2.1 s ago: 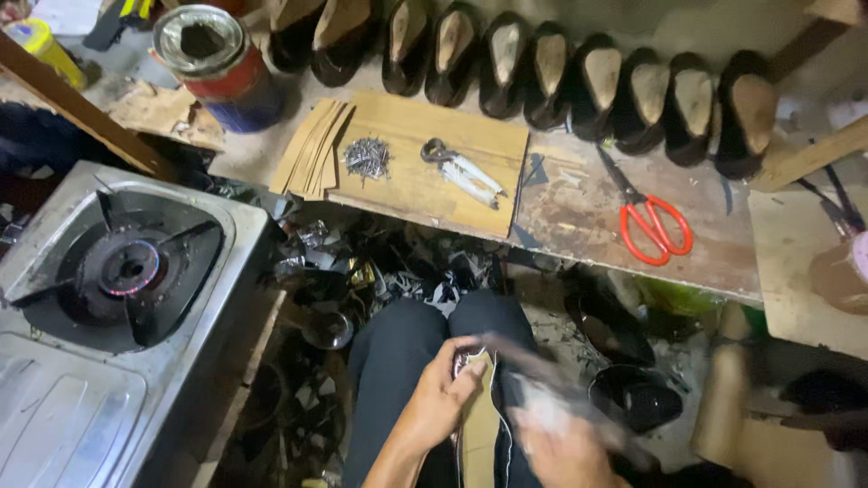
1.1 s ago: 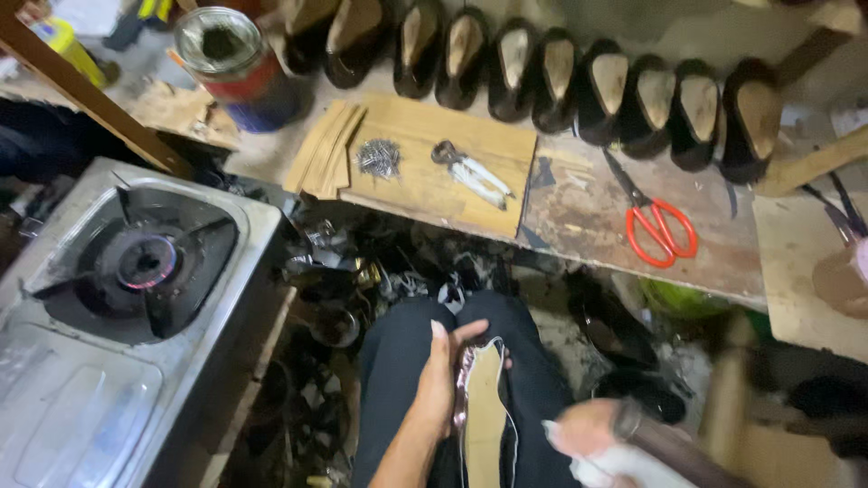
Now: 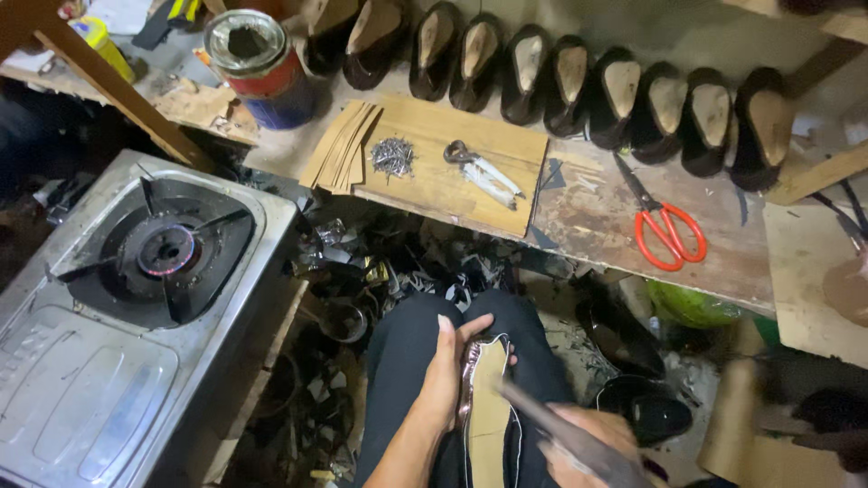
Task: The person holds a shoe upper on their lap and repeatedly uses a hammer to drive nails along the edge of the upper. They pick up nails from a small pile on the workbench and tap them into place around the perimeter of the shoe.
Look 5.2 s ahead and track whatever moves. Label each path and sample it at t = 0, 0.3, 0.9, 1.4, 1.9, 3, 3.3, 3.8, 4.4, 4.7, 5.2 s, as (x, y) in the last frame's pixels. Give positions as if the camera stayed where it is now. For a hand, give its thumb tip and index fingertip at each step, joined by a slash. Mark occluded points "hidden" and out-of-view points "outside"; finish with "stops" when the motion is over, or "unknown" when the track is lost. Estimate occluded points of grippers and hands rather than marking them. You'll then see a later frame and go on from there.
dark brown shoe upper on a last with tan insole: (487, 411) (487, 408) (485, 413) (495, 438) (488, 403) (520, 444) (546, 480) outside (523, 444) (473, 431) (489, 479)
hammer with white wrapped handle: (583, 454) (650, 457) (550, 373) (761, 268) (772, 292) stops
metal pincers with white wrapped handles: (480, 169) (480, 169) (480, 169) (480, 169) (480, 169) (571, 461) (599, 486) (592, 464) (535, 387) (491, 391) (516, 467)
left hand: (441, 320)/(493, 320) (442, 320)/(493, 324) (445, 321)/(493, 325) (507, 376)/(498, 361) (491, 377)/(498, 353) (535, 463)/(523, 391) outside/(541, 422) outside/(545, 428) (497, 457)/(485, 366) (433, 418)/(438, 358) (454, 471)/(468, 413)
right hand: (541, 443)/(538, 416) (580, 461)/(555, 424) (544, 395)/(562, 378) (759, 294)/(780, 259) (555, 230)/(556, 206) outside outside outside/(596, 478) (585, 452)/(553, 386) (525, 442)/(504, 380) outside

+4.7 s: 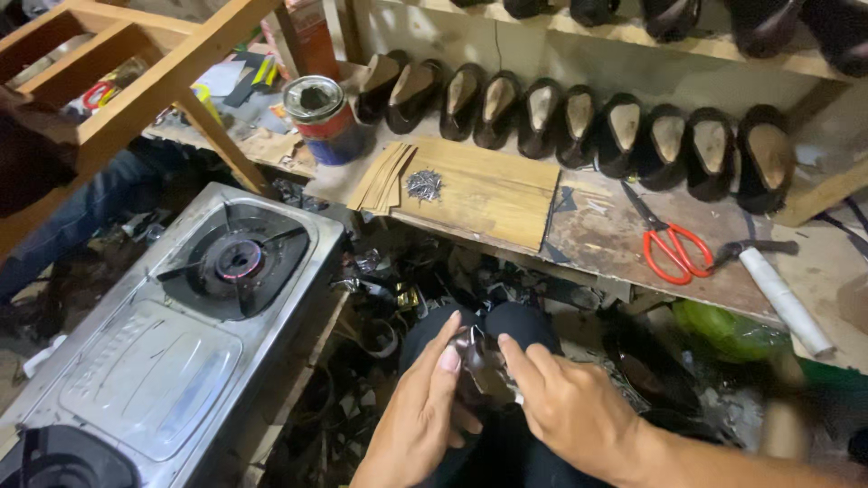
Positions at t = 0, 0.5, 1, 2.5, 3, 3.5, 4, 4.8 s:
dark brown shoe upper on a last with tan insole: (481, 373) (493, 407) (509, 418) (489, 404) (492, 407) (506, 419) (499, 421) (495, 428)
metal pincers with white wrapped handles: (505, 373) (527, 443) (560, 420) (538, 408) (526, 415) (552, 426) (536, 429) (518, 441)
left hand: (448, 356)/(454, 319) (463, 393)/(478, 359) (515, 430)/(511, 368) (479, 412)/(482, 357) (473, 396)/(480, 358) (506, 424)/(500, 369) (485, 412)/(488, 374) (471, 415)/(478, 377)
right hand: (527, 393)/(508, 336) (527, 469)/(508, 464) (603, 463)/(542, 409) (564, 434)/(523, 376) (559, 453)/(513, 392) (591, 468)/(543, 396) (555, 465)/(522, 398) (541, 472)/(517, 405)

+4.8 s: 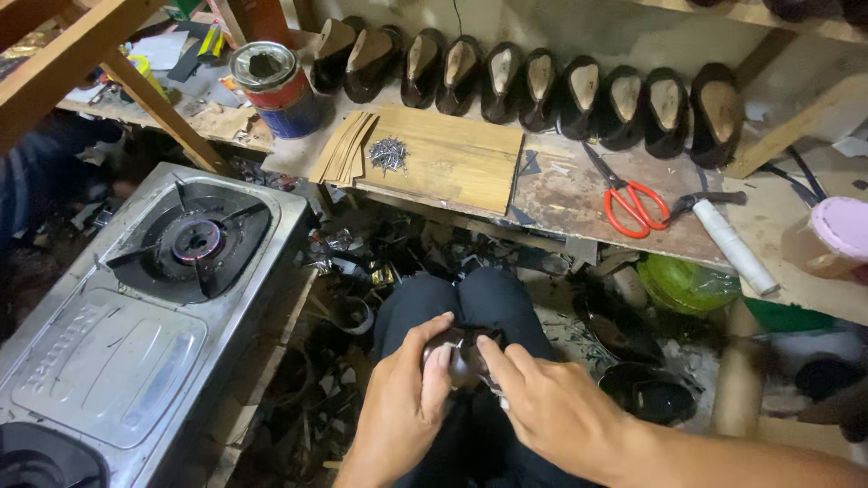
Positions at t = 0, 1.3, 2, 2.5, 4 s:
dark brown shoe upper on a last with tan insole: (465, 359) (469, 375) (460, 385) (463, 378) (459, 368)
metal pincers with white wrapped handles: (491, 381) (472, 416) (489, 458) (493, 447) (483, 444)
left hand: (441, 348)/(447, 316) (439, 378)/(440, 347) (433, 416)/(432, 388) (436, 421)/(437, 394) (443, 408)/(436, 381)
right hand: (511, 400)/(486, 341) (487, 441)/(474, 378) (498, 486)/(484, 479) (496, 467)/(492, 464) (485, 456)/(474, 439)

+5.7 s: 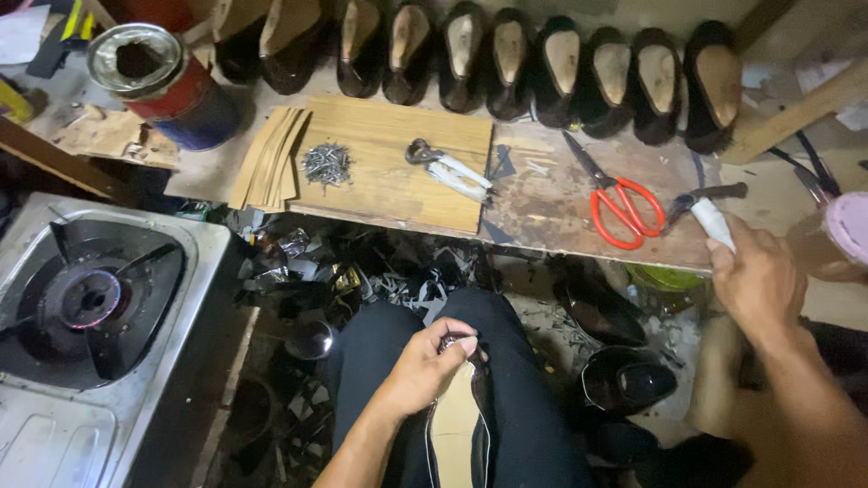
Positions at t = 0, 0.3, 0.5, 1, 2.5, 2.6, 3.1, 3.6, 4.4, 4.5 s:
hammer with white wrapped handle: (715, 226) (623, 375) (571, 411) (542, 414) (529, 429) (525, 430) (515, 408) (531, 390) (563, 393) (660, 447)
left hand: (471, 343)/(477, 337) (481, 346)/(485, 340) (478, 350)/(482, 344) (474, 345)/(476, 341) (454, 333)/(473, 340) (436, 322)/(468, 340) (440, 315)/(473, 342) stops
right hand: (711, 247)/(728, 222) (602, 382)/(601, 364) (547, 426)/(549, 411) (537, 422)/(516, 377) (510, 433)/(511, 395) (522, 437)/(522, 396) (499, 421)/(509, 386) (537, 425)/(544, 390) (545, 417)/(550, 398) (580, 425)/(574, 424)

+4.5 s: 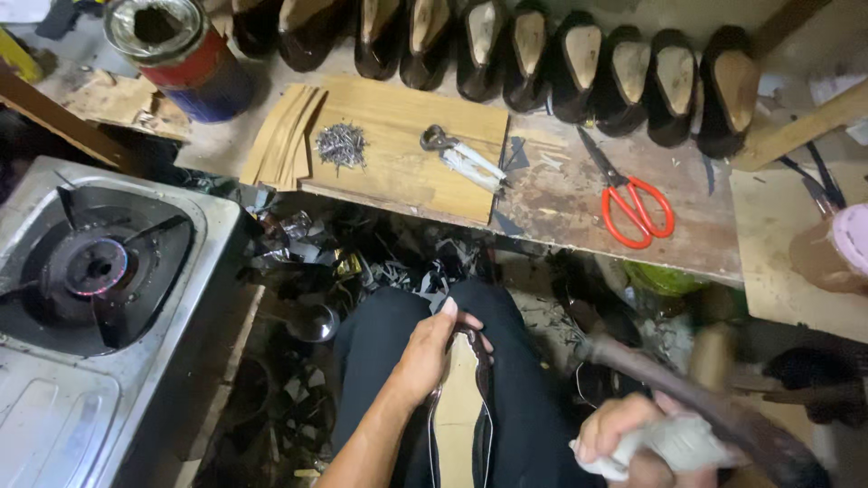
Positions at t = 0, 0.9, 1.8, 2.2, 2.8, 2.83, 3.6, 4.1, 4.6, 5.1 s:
dark brown shoe upper on a last with tan insole: (458, 407) (461, 409) (463, 412) (462, 408) (456, 423) (455, 427) outside (386, 485) (370, 479) (370, 452)
hammer with white wrapped handle: (665, 436) (533, 383) (538, 409) (522, 395) (605, 432) (603, 446) outside (483, 484) (561, 413) (769, 292)
left hand: (448, 304)/(479, 331) (460, 304)/(483, 330) (458, 306)/(483, 330) (457, 303)/(482, 327) (430, 331)/(468, 350) (428, 332)/(466, 353) (373, 419)/(416, 435) (313, 411)/(363, 418) (298, 415)/(346, 419) (304, 405)/(357, 406)
right hand: (583, 414)/(576, 414) (533, 415)/(540, 391) (538, 424)/(545, 397) (529, 416)/(532, 383) (559, 432)/(565, 393) (546, 436)/(552, 394) (528, 487)/(512, 426) (488, 429)/(471, 438) (547, 419)/(547, 386) (721, 295)/(738, 255)

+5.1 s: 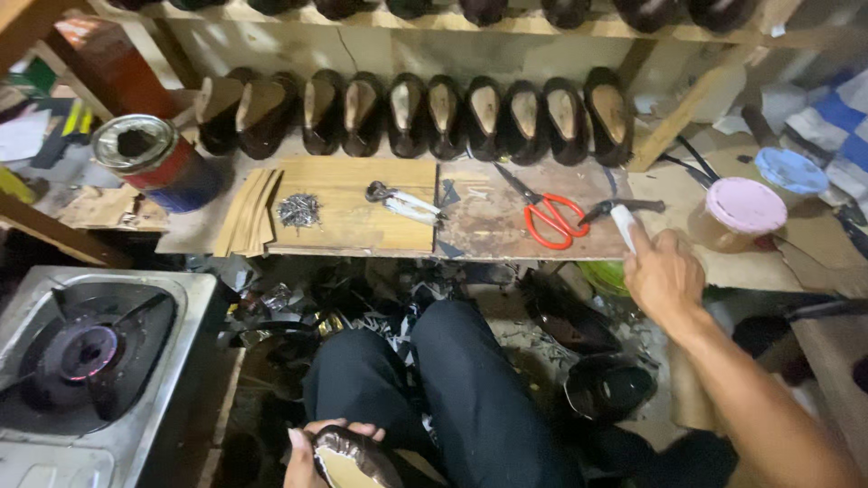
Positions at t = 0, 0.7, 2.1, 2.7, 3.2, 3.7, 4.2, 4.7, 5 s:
dark brown shoe upper on a last with tan insole: (359, 464) (407, 389) (442, 457) (457, 452) (470, 453) (439, 436) (412, 391) (401, 395) (444, 411)
metal pincers with white wrapped handles: (401, 202) (401, 202) (401, 202) (401, 202) (401, 202) (401, 202) (394, 191) (432, 184) (495, 413)
left hand: (292, 429)/(342, 422) (310, 340)/(350, 309) (398, 437)/(408, 372) (469, 454)/(437, 364) (486, 442)/(453, 360) (446, 413)/(413, 346) (413, 378)/(393, 337) (400, 377)/(380, 338) (449, 406)/(412, 342)
right hand: (625, 257)/(629, 222) (439, 408)/(432, 387) (476, 399)/(456, 372) (470, 425)/(462, 401) (478, 412)/(469, 389) (465, 348)/(465, 335) (399, 210)/(402, 187) (442, 204)/(441, 169) (498, 432)/(492, 436)

